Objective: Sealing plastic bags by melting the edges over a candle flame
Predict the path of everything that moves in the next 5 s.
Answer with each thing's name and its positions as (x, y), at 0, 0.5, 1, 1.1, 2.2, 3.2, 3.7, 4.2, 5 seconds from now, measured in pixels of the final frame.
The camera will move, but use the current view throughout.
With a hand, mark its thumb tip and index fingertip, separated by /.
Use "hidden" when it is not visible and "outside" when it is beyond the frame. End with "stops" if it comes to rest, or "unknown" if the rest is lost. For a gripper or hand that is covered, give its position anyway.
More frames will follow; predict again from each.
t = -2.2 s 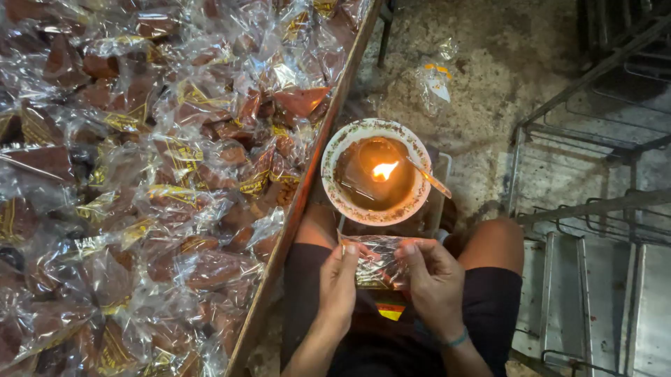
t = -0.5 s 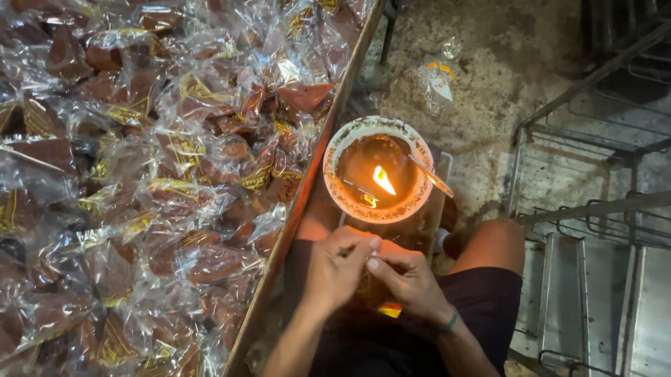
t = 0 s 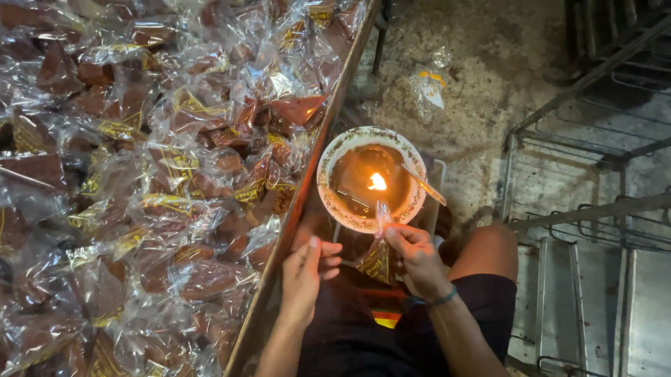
clear plastic bag with brown triangular sweet: (377, 254) (374, 235) (358, 248) (359, 250) (356, 269) hidden hidden hidden hidden
clear plastic bag with brown triangular sweet: hidden hidden hidden hidden hidden (126, 223) (364, 265) (385, 266) (381, 284)
left hand: (314, 240)/(337, 248) (320, 240)/(334, 251) (349, 252)/(352, 233) (347, 247)/(348, 227) (346, 275)/(353, 252) (128, 213)/(131, 208) (336, 266)/(339, 267) (377, 278)/(369, 254) (341, 265)/(369, 272)
right hand: (388, 228)/(379, 240) (381, 207)/(376, 220) (383, 261)/(377, 275) (379, 275)/(373, 287) (382, 275)/(391, 304) (381, 281)/(377, 275) (376, 279)/(375, 257) (408, 263)/(415, 244) (417, 270)/(400, 265)

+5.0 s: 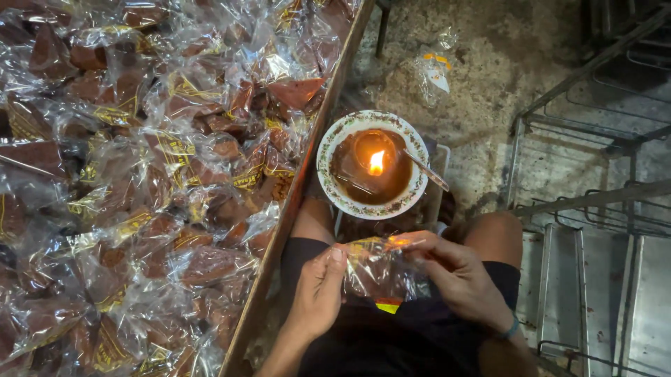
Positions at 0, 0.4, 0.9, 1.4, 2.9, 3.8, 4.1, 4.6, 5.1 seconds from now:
clear plastic bag with brown triangular sweet: (380, 270) (375, 276) (380, 275) (358, 264) (369, 259) (370, 261) (369, 260) (364, 257) (358, 265)
left hand: (338, 251)/(368, 258) (344, 252)/(362, 273) (345, 259)/(373, 253) (390, 290)/(397, 280) (362, 254)/(370, 256) (348, 247)/(367, 251) (345, 240)/(359, 256) (334, 235)/(349, 229) (317, 210)/(322, 204)
right hand: (416, 256)/(399, 251) (388, 293)/(381, 269) (409, 270)/(407, 285) (390, 282)/(389, 264) (394, 276)/(375, 255) (395, 248)/(387, 247) (399, 241)/(397, 253) (386, 255)/(370, 240) (377, 272)/(369, 262)

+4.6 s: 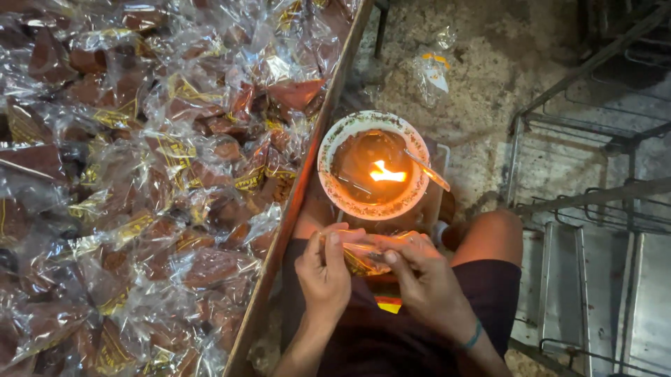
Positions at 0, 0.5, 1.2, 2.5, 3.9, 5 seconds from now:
clear plastic bag with brown triangular sweet: (364, 257) (358, 265) (365, 275) (376, 221) (380, 256) hidden
left hand: (334, 235)/(349, 229) (316, 211)/(320, 204) (374, 237)/(373, 240) (301, 225)/(312, 225) (372, 257)/(376, 247) (161, 202)/(165, 201)
right hand: (386, 254)/(370, 239) (378, 272)/(370, 261) (370, 263)/(360, 266) (386, 195)/(378, 212) (371, 259)/(372, 246) (360, 277)/(356, 258)

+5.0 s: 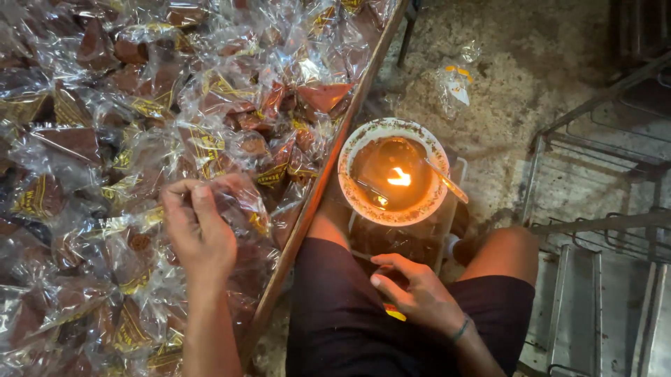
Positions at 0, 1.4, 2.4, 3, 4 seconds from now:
clear plastic bag with brown triangular sweet: (239, 206) (377, 265) (387, 240) (441, 306) (374, 246)
left hand: (199, 189)/(202, 188) (369, 249)/(361, 246) (389, 264)/(396, 262) (397, 274)/(397, 269) (338, 228)/(357, 228)
right hand: (375, 280)/(372, 262) (398, 271)/(397, 244) (407, 252)/(399, 243) (480, 279)/(459, 305) (408, 262)/(405, 278)

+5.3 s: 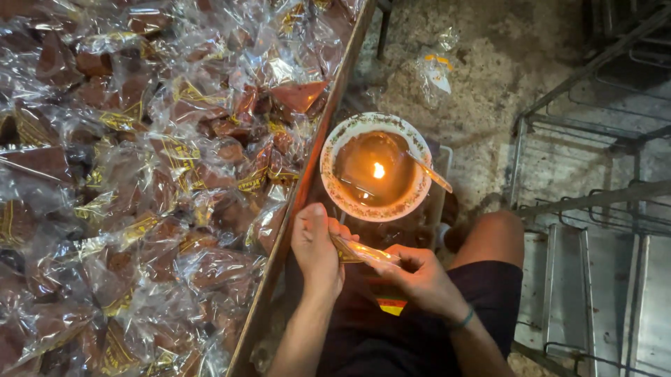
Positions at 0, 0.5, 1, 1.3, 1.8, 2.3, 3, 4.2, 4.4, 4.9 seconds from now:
clear plastic bag with brown triangular sweet: (359, 252) (386, 259) (360, 273) (372, 267) (384, 235) (377, 227) (374, 245) (381, 269) (375, 268) hidden
clear plastic bag with brown triangular sweet: (265, 225) (265, 225) (265, 225) (265, 225) (265, 225) (265, 225) (265, 225) (265, 225) (264, 216) (260, 192)
left hand: (318, 209)/(322, 211) (391, 244)/(396, 239) (377, 229)/(369, 251) (347, 212)/(348, 211) (285, 202)/(292, 200) (301, 206)/(305, 204) (365, 251)/(369, 226) (363, 259)/(361, 237) (300, 221)/(297, 209) (267, 213)/(255, 213)
right hand: (377, 267)/(381, 274) (384, 250)/(374, 248) (359, 265)/(349, 262) (371, 260)/(361, 270) (391, 212)/(388, 227) (385, 202)/(376, 214) (393, 253)/(393, 266) (400, 262)/(408, 304) (398, 268)/(420, 300) (376, 281)/(375, 285)

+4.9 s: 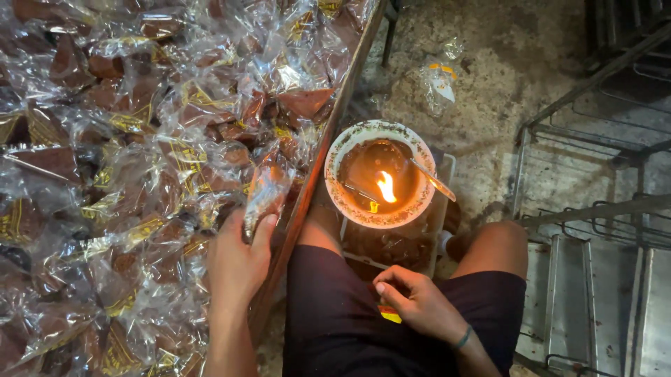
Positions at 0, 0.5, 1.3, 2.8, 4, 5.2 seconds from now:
clear plastic bag with brown triangular sweet: (264, 196) (361, 265) (381, 260) (365, 255) (364, 265) (373, 266)
left hand: (270, 217)/(258, 217) (357, 256)/(358, 261) (352, 245)/(357, 248) (336, 234)/(353, 244) (344, 243)/(355, 240) (357, 237)/(362, 230)
right hand: (377, 287)/(376, 291) (371, 272)/(360, 260) (429, 248)/(426, 243) (389, 289)/(385, 288) (386, 262)/(398, 282) (383, 259)/(372, 258)

